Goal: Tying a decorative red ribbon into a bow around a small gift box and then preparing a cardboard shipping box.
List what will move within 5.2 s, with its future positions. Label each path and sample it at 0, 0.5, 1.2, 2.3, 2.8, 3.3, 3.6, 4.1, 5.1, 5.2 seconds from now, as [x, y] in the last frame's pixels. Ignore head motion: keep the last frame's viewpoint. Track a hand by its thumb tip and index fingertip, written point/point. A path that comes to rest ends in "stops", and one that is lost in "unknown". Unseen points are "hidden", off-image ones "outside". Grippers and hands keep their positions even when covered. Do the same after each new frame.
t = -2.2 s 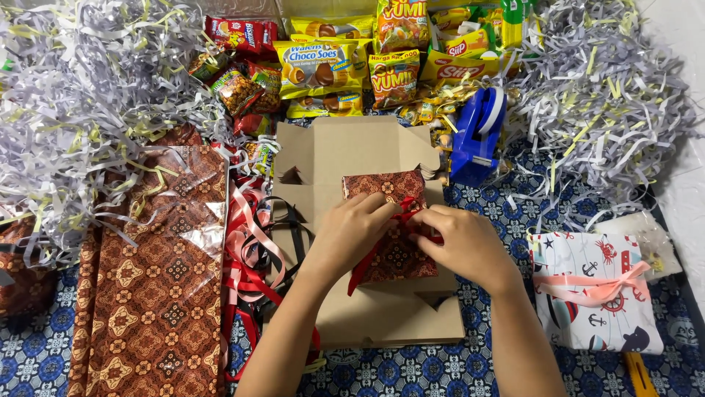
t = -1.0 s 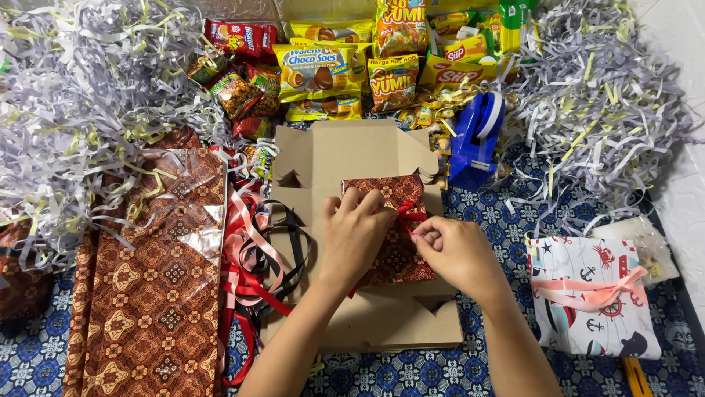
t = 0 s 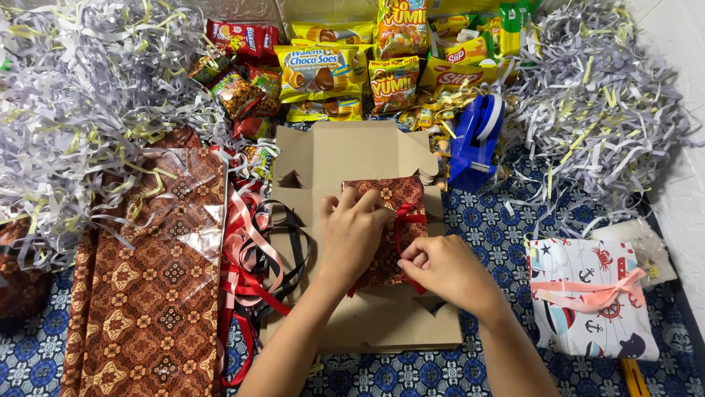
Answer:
left hand: [390, 219]/[386, 219] [373, 233]/[364, 215] [373, 226]/[375, 212] [367, 222]/[370, 188] [363, 221]/[365, 192] [356, 204]/[340, 203] [363, 215]/[341, 206] [354, 216]/[342, 217] [357, 217]/[341, 208] [358, 217]/[342, 205]
right hand: [405, 265]/[403, 262] [409, 205]/[414, 201] [403, 209]/[410, 201] [403, 213]/[415, 209] [405, 211]/[429, 211] [433, 208]/[434, 223] [430, 209]/[428, 224] [423, 207]/[425, 226] [425, 210]/[429, 209] [427, 209]/[431, 208]

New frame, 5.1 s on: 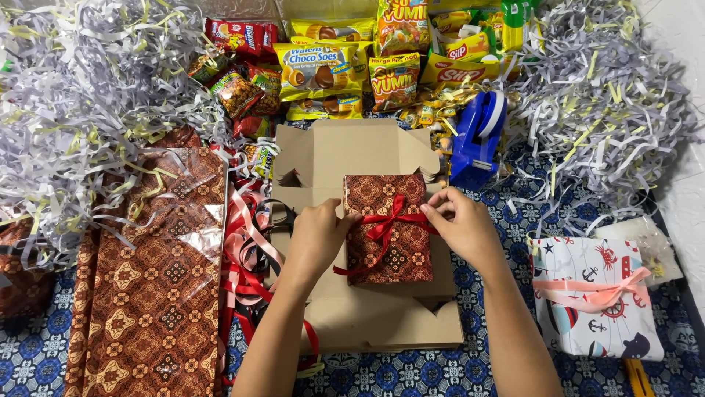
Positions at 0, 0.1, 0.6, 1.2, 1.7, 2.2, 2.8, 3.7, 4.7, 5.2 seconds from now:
small gift box in brown batik paper: [388, 228] [388, 229] [387, 226] [390, 216] [390, 217] [391, 218] [390, 215] [389, 212] stops
red bow ribbon: [392, 218] [393, 220] [392, 214] [396, 206] [396, 206] [397, 205] [397, 205] [396, 201] stops
left hand: [357, 216]/[341, 207] [358, 216]/[341, 204] [346, 196]/[318, 184] [332, 186]/[329, 161] [356, 201]/[344, 169] [357, 201]/[343, 170] [349, 198]/[337, 165] [354, 200]/[342, 165] [338, 197]/[331, 158] [363, 204]/[342, 163]
right hand: [425, 209]/[429, 208] [427, 208]/[431, 207] [444, 181]/[444, 180] [444, 184]/[443, 155] [422, 196]/[430, 156] [420, 197]/[430, 156] [432, 194]/[441, 162] [436, 196]/[429, 174] [450, 198]/[443, 163] [422, 205]/[430, 159]

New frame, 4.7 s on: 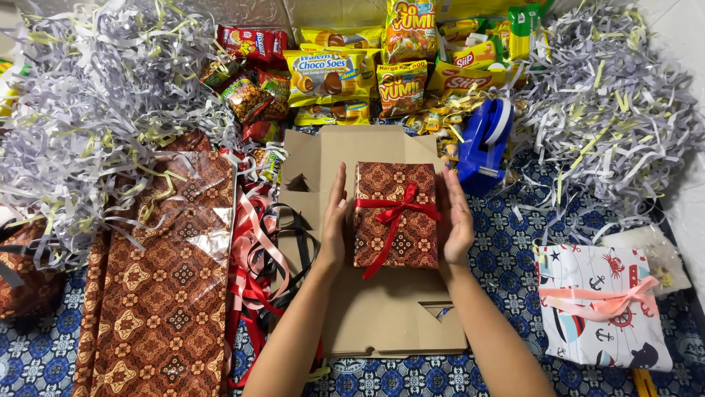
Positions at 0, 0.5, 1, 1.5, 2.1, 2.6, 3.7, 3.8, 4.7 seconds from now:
left hand: [346, 202]/[340, 163] [371, 210]/[351, 169] [365, 207]/[352, 170] [347, 200]/[343, 168] [364, 206]/[352, 171] stops
right hand: [457, 205]/[451, 170] [430, 211]/[437, 166] [436, 204]/[440, 164] [452, 208]/[447, 169] [426, 210]/[437, 169] [426, 213]/[437, 170] [430, 207]/[439, 165] [429, 206]/[438, 164] [428, 217]/[440, 168]

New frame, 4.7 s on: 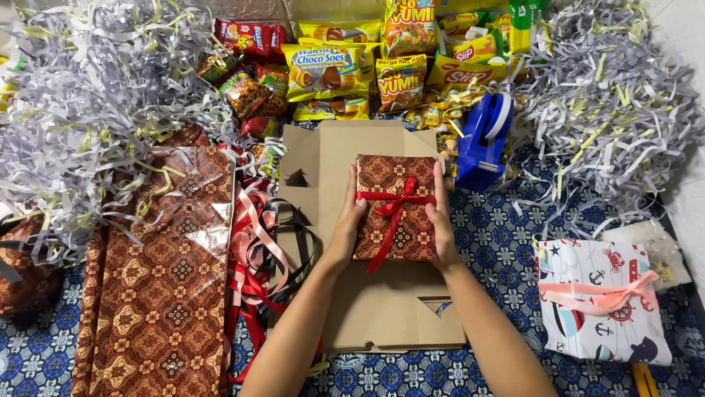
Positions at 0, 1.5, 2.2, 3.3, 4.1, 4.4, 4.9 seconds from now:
small gift box in brown batik paper: [397, 207] [400, 209] [651, 309] stops
red bow ribbon: [401, 200] [403, 197] [674, 302] [690, 313] stops
left hand: [367, 199]/[352, 164] [363, 205]/[352, 169] [623, 298]/[593, 245] [503, 234]/[511, 204] [299, 188]/[290, 163] [287, 186]/[287, 162] [291, 185]/[284, 165]
right hand: [428, 211]/[440, 162] [471, 196]/[458, 166] [444, 195]/[436, 174] [450, 195]/[434, 176] [420, 199]/[444, 186] [424, 201]/[445, 186] [434, 191]/[444, 179]

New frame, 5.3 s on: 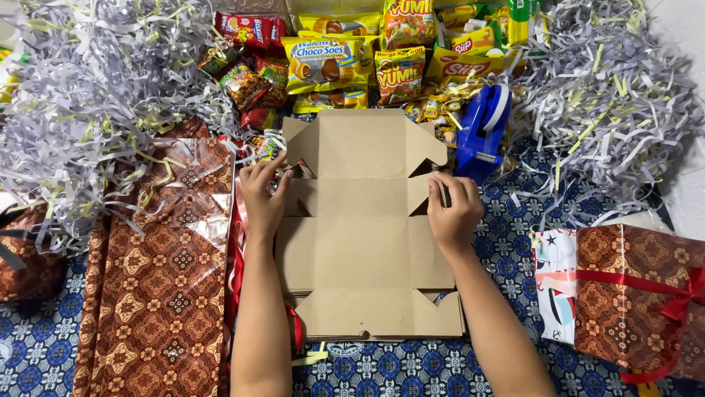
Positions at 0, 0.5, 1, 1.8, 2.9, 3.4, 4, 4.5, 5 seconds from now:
flat die-cut cardboard box blank: [362, 224] [360, 218] [349, 200] [353, 176] [363, 132] [358, 133] stops
left hand: [292, 172]/[285, 154] [275, 161]/[266, 146] [274, 181]/[224, 122] [265, 177]/[228, 138] [422, 248]/[419, 205] [413, 231]/[419, 213] [420, 226]/[416, 205] [374, 222]/[377, 198] [382, 212]/[390, 203]
right hand: [431, 177]/[436, 174] [440, 171]/[444, 173] [429, 135]/[433, 135] [439, 155]/[459, 135] [429, 137]/[445, 121] [424, 193]/[433, 163] [428, 213]/[446, 184] [409, 215]/[402, 203] [402, 221]/[400, 206]

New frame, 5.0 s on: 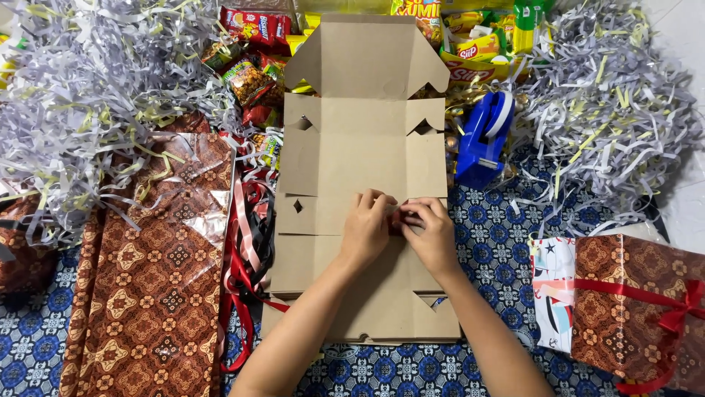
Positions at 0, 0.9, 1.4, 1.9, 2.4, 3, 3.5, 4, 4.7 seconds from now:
left hand: [383, 215]/[391, 205] [394, 230]/[395, 213] [388, 231]/[393, 216] [391, 230]/[390, 231] [390, 242]/[393, 229] [372, 217]/[377, 211] [307, 228]/[283, 209] [287, 239]/[281, 210] [285, 233]/[292, 216]
right hand: [403, 224]/[401, 209] [407, 216]/[405, 208] [406, 216]/[408, 225] [400, 222]/[403, 229] [403, 221]/[399, 221] [398, 223]/[397, 215] stops

